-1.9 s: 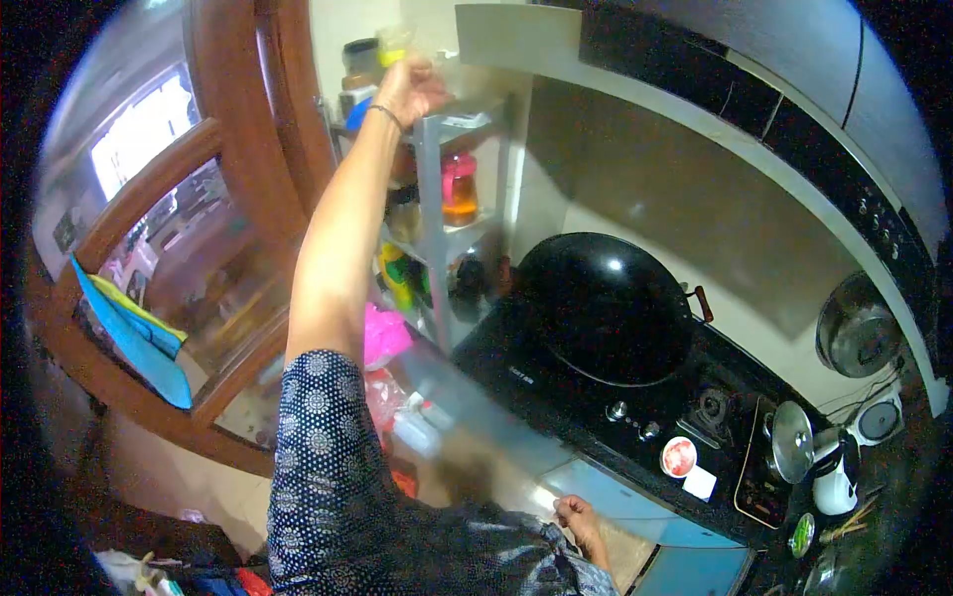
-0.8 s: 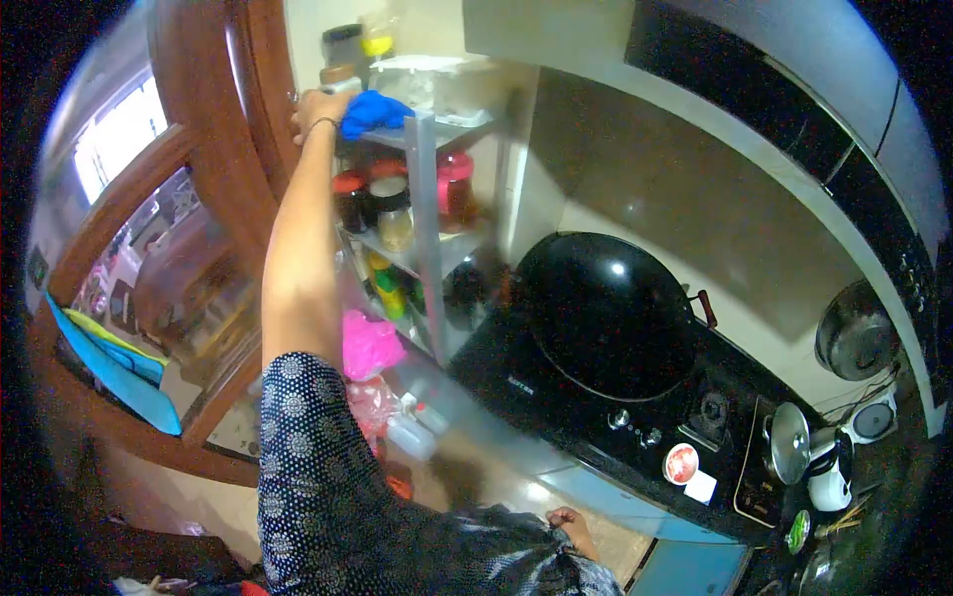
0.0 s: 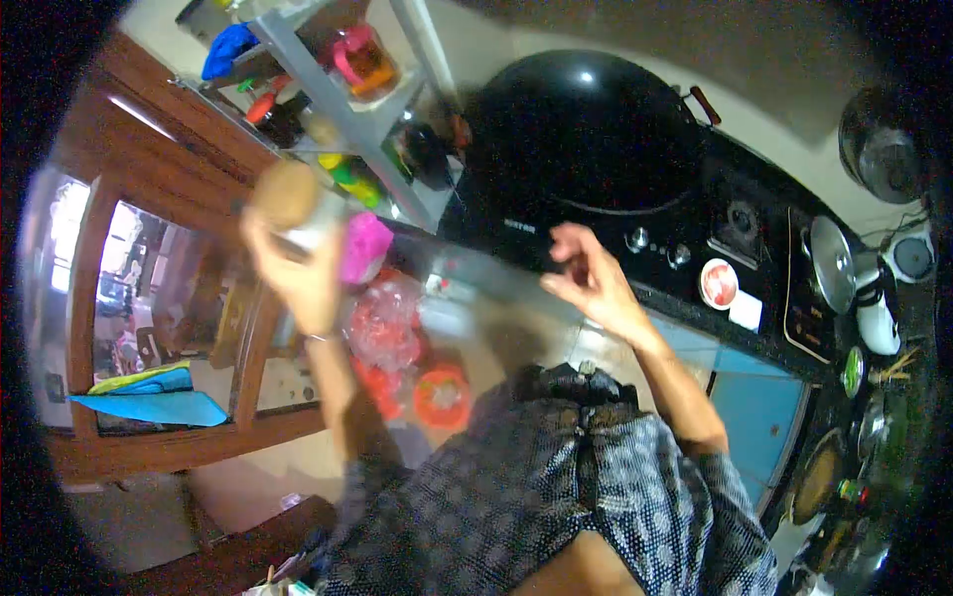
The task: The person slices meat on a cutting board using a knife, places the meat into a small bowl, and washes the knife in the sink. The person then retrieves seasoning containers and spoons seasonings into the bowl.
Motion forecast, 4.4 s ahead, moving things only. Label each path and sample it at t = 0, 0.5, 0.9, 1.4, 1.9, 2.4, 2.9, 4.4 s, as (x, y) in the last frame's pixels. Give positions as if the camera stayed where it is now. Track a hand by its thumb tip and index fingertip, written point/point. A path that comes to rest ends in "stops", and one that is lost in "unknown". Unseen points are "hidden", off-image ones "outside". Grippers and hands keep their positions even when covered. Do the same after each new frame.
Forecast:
small glass seasoning jar: (305, 226) (574, 350) (624, 364) (629, 382) (633, 370) (640, 371) (651, 369) (682, 334)
round golden jar lid: (286, 194) (600, 339) (650, 353) (654, 358) (658, 363) (679, 364) (724, 353) (760, 312)
left hand: (337, 210)/(274, 185) (587, 365)/(575, 317) (643, 390)/(641, 340) (648, 396)/(653, 370) (646, 395)/(647, 360) (651, 399)/(654, 353) (658, 395)/(663, 347) (680, 354)/(701, 311)
right hand: (545, 287)/(560, 238) (594, 354)/(597, 321) (641, 363)/(645, 340) (661, 354)/(664, 350) (676, 380)/(674, 340) (678, 384)/(678, 346) (721, 368)/(726, 334) (708, 344)/(705, 334)

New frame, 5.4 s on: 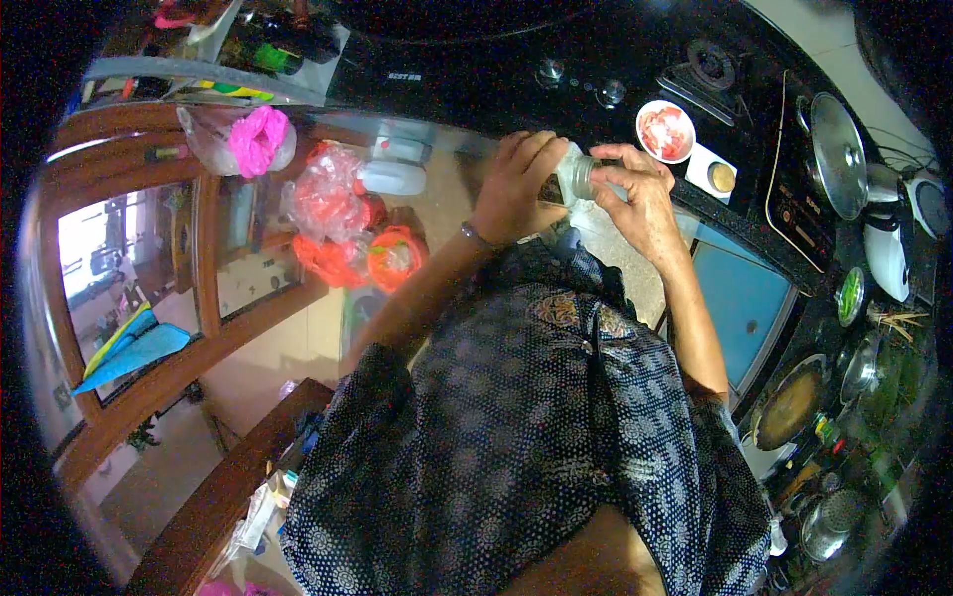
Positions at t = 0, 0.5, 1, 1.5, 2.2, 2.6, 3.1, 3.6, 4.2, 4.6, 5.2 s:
small glass seasoning jar: (567, 177) (567, 185) (549, 183) (558, 194) (576, 214) (580, 215) (582, 213) (593, 209) (614, 194) (612, 192) (608, 185)
small white plastic spoon: hidden hidden hidden hidden hidden hidden (611, 215) (625, 212) (679, 175) (690, 132) (695, 135)
left hand: (562, 203)/(568, 145) (557, 206)/(567, 154) (548, 208)/(541, 151) (559, 218)/(554, 162) (573, 238)/(586, 182) (571, 234)/(587, 186) (576, 234)/(581, 181) (589, 229)/(590, 180) (614, 214)/(608, 166) (613, 215)/(606, 165) (610, 208)/(599, 159)
right hand: (594, 192)/(591, 180) (584, 194)/(574, 183) (589, 187)/(591, 183) (598, 190)/(600, 186) (602, 219)/(595, 213) (600, 221)/(596, 218) (619, 218)/(617, 218) (644, 220)/(639, 222) (695, 190)/(690, 188) (707, 144)/(709, 142) (713, 147)/(707, 150)

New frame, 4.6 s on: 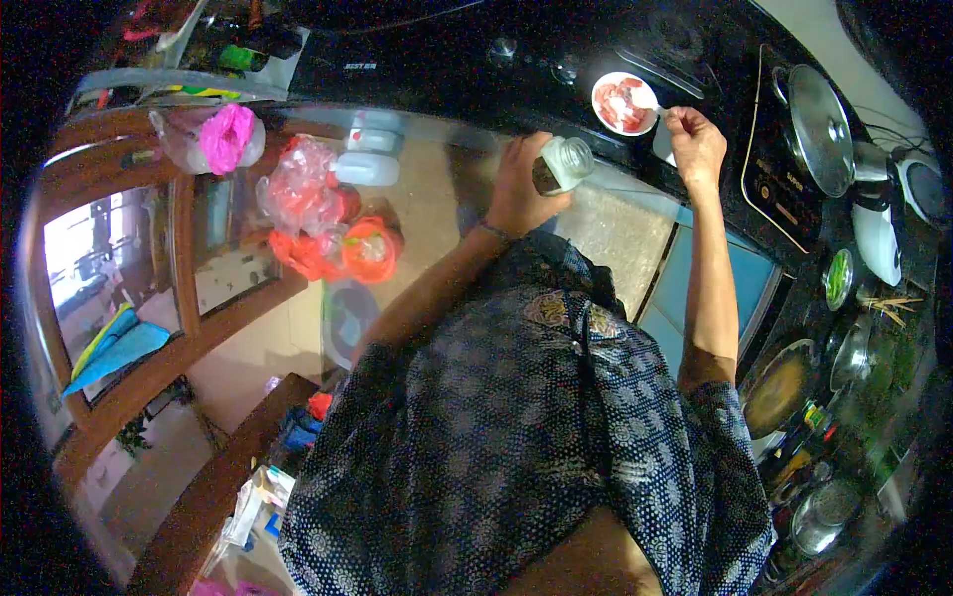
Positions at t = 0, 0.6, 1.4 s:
small white plastic spoon: (649, 101) (652, 102) (666, 134)
right hand: (668, 112)/(672, 111) (672, 113)/(666, 117) (668, 144)/(671, 139)

